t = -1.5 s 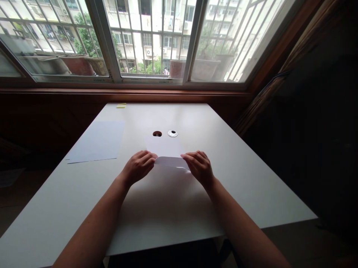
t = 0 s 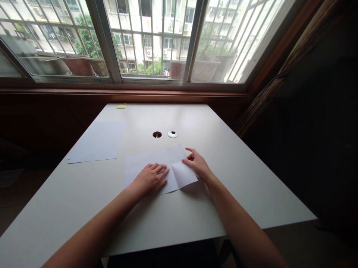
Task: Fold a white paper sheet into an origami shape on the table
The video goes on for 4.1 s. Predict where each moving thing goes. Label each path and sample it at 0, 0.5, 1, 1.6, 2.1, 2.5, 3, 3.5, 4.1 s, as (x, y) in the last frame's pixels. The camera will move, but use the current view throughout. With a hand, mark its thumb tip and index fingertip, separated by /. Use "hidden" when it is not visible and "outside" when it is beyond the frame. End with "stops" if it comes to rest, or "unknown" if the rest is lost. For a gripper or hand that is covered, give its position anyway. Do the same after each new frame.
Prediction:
left hand: (167, 180)/(170, 170) (167, 171)/(172, 164) (165, 171)/(171, 165) (166, 174)/(172, 170) (166, 174)/(173, 169) (165, 175)/(172, 169) (162, 172)/(170, 170) (166, 174)/(171, 167) (165, 174)/(170, 167)

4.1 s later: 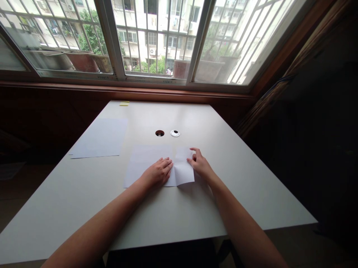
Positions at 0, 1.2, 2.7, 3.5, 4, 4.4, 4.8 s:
left hand: (170, 172)/(175, 165) (170, 171)/(175, 166) (170, 173)/(175, 169) stops
right hand: (189, 159)/(190, 150) (190, 159)/(190, 151) (190, 164)/(189, 157) (191, 165)/(191, 158) stops

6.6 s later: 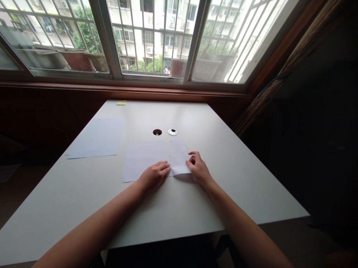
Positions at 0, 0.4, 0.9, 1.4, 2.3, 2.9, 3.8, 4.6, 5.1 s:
left hand: (169, 172)/(173, 170) (170, 174)/(174, 173) (169, 174)/(173, 173) (169, 175)/(173, 174) (169, 175)/(173, 174) (170, 177)/(174, 176) (165, 171)/(169, 164) (163, 170)/(169, 165) (162, 169)/(167, 162)
right hand: (189, 161)/(189, 155) (188, 161)/(188, 155) (189, 162)/(189, 156) (187, 162)/(187, 156) (189, 164)/(189, 157) (189, 165)/(189, 157) (193, 159)/(192, 156) (170, 162)/(171, 165) (169, 161)/(168, 162)

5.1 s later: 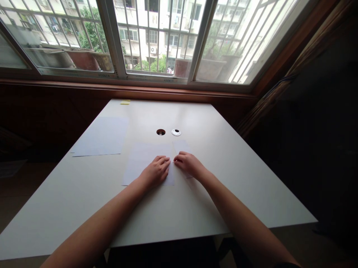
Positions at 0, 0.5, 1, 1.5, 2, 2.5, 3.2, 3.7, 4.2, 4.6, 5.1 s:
large white paper sheet: (150, 164) (152, 165) (154, 166) (152, 167) (146, 170) (146, 171) (150, 171) (152, 177) (152, 181) stops
left hand: (169, 169)/(174, 163) (165, 162)/(166, 158) (162, 157)/(164, 155) (165, 160)/(166, 148) (158, 160)/(157, 149) (159, 160)/(157, 152) (153, 151)/(152, 143) (150, 154)/(149, 143) (150, 154)/(149, 156) stops

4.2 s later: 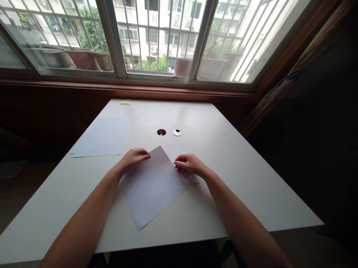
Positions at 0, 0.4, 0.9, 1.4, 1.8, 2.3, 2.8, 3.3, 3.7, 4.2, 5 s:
left hand: (150, 156)/(150, 158) (150, 155)/(150, 157) (151, 156)/(150, 158) (150, 157)/(149, 159) (151, 158)/(149, 160) (151, 158)/(150, 160) (151, 159)/(150, 161) (152, 158)/(153, 153) (170, 174)/(176, 171) stops

